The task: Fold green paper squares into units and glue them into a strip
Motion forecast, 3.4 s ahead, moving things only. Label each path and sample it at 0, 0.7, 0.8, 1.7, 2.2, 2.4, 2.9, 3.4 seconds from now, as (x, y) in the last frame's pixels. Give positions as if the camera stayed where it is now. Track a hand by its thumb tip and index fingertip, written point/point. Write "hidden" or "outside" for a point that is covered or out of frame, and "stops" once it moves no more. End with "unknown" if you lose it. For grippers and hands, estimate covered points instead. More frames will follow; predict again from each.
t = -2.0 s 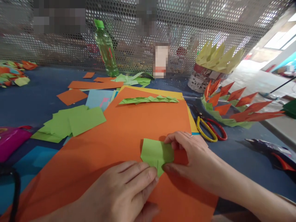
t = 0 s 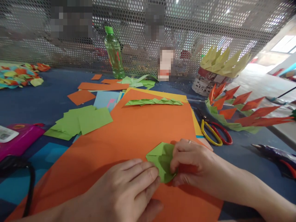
left hand: (161, 194)/(160, 187) (161, 193)/(160, 188) (162, 191)/(161, 186) (166, 202)/(170, 183) (169, 201)/(167, 184) (167, 200)/(165, 186) (165, 197)/(164, 188) (163, 194)/(164, 188)
right hand: (171, 181)/(175, 179) (166, 164)/(174, 166) (166, 164)/(174, 166) (166, 163)/(175, 166) (169, 164)/(173, 164) (171, 166)/(172, 162) (178, 160)/(176, 160) (177, 166)/(174, 158)

